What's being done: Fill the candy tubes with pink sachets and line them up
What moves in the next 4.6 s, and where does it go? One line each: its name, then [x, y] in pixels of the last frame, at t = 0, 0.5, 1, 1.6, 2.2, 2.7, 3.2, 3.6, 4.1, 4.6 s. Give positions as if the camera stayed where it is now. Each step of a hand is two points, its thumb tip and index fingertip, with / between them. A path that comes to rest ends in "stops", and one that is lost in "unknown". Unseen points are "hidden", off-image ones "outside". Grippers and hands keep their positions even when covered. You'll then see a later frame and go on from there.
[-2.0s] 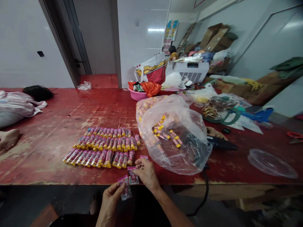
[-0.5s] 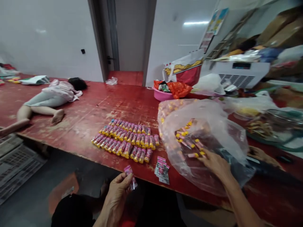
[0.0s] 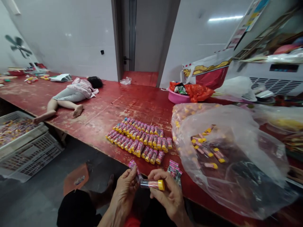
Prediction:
pink printed sachet: [135, 171] [132, 175] [136, 178] [142, 183] [143, 181] [134, 165] hidden hidden hidden hidden
candy tube with yellow cap: [152, 184] [144, 191] [140, 187] [145, 191] [144, 188] [135, 171] hidden hidden hidden hidden
pink printed sachet: hidden hidden hidden hidden hidden hidden hidden hidden [174, 165] [169, 174]
left hand: [138, 169]/[133, 173] [133, 174]/[134, 176] [137, 180]/[139, 179] [146, 191]/[147, 186] [144, 185]/[147, 182] [138, 170]/[136, 166] unknown
right hand: [153, 188]/[154, 183] [146, 195]/[146, 191] [150, 198]/[144, 186] [153, 199]/[146, 193] [154, 198]/[148, 189] [157, 202]/[152, 199] [164, 199]/[159, 202] [184, 183]/[178, 186] [178, 169]/[173, 174] [178, 183]/[170, 178]

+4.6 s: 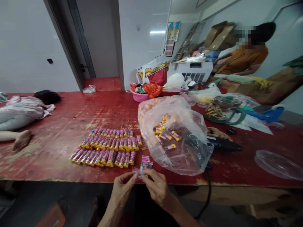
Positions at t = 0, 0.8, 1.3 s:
pink printed sachet: [138, 174] [129, 177] [124, 177]
candy tube with yellow cap: [170, 147] [170, 150] [137, 184]
left hand: [139, 176]/[138, 175] [127, 171]/[127, 174] [122, 174]/[122, 175]
right hand: [147, 179]/[139, 178] [170, 152]/[165, 149] [144, 188]/[135, 178]

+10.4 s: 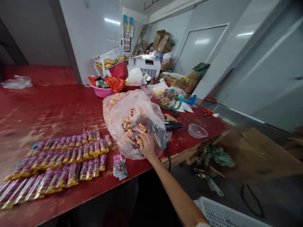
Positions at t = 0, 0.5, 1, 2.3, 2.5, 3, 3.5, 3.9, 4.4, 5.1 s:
pink printed sachet: hidden [118, 163] [118, 165] [79, 209] [78, 211] outside outside outside [79, 226] outside
candy tube with yellow cap: hidden hidden hidden hidden [148, 146] [93, 226] outside outside outside outside
right hand: [141, 138]/[138, 135] [121, 165]/[119, 168] [126, 169]/[120, 171] [148, 145]/[145, 143] [145, 148]/[145, 147] [105, 221]/[94, 220] [105, 224]/outside outside outside outside

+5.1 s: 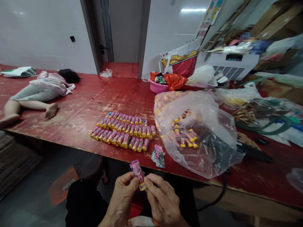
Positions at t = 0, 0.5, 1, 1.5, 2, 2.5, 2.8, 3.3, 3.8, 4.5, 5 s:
pink printed sachet: [138, 172] [138, 172] [135, 170] [130, 144] [132, 139] hidden hidden hidden hidden hidden hidden
candy tube with yellow cap: [141, 179] [141, 179] [138, 175] [129, 147] [131, 141] hidden hidden hidden hidden hidden hidden
pink printed sachet: hidden hidden hidden hidden hidden hidden [162, 148] [160, 149] [147, 163] [144, 162] [140, 160]
candy tube with yellow cap: hidden hidden hidden hidden hidden hidden hidden hidden hidden [189, 143] [156, 174]
left hand: [139, 178]/[142, 172] [141, 178]/[143, 175] [140, 178]/[140, 170] [132, 149]/[129, 144] [130, 138]/[128, 140] [132, 137]/[131, 141] [135, 140]/[132, 140] [146, 159]/[143, 159] [148, 161]/[146, 164] [144, 161]/[141, 162] [139, 158]/[138, 161]
right hand: [151, 188]/[144, 180] [152, 189]/[145, 181] [150, 185]/[143, 177] [161, 181]/[154, 177] [169, 179]/[161, 177] [180, 160]/[173, 159] [171, 154]/[166, 157] [164, 152]/[159, 155] [177, 153]/[172, 152] [190, 147]/[187, 142] [165, 179]/[160, 174]

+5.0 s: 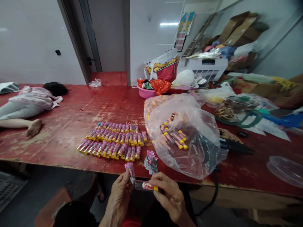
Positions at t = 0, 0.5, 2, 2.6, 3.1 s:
pink printed sachet: [130, 172] [131, 174] [142, 186] [141, 185] [139, 185]
candy tube with yellow cap: [146, 185] [141, 185] [146, 193] [144, 192] [143, 192]
left hand: [129, 170]/[130, 173] [130, 173]/[131, 177] [147, 196]/[147, 189] [145, 194]/[147, 187] [144, 193]/[145, 190]
right hand: [156, 190]/[150, 185] [154, 195]/[146, 186] [156, 204]/[147, 190] [157, 205]/[147, 189] [156, 198]/[150, 194]

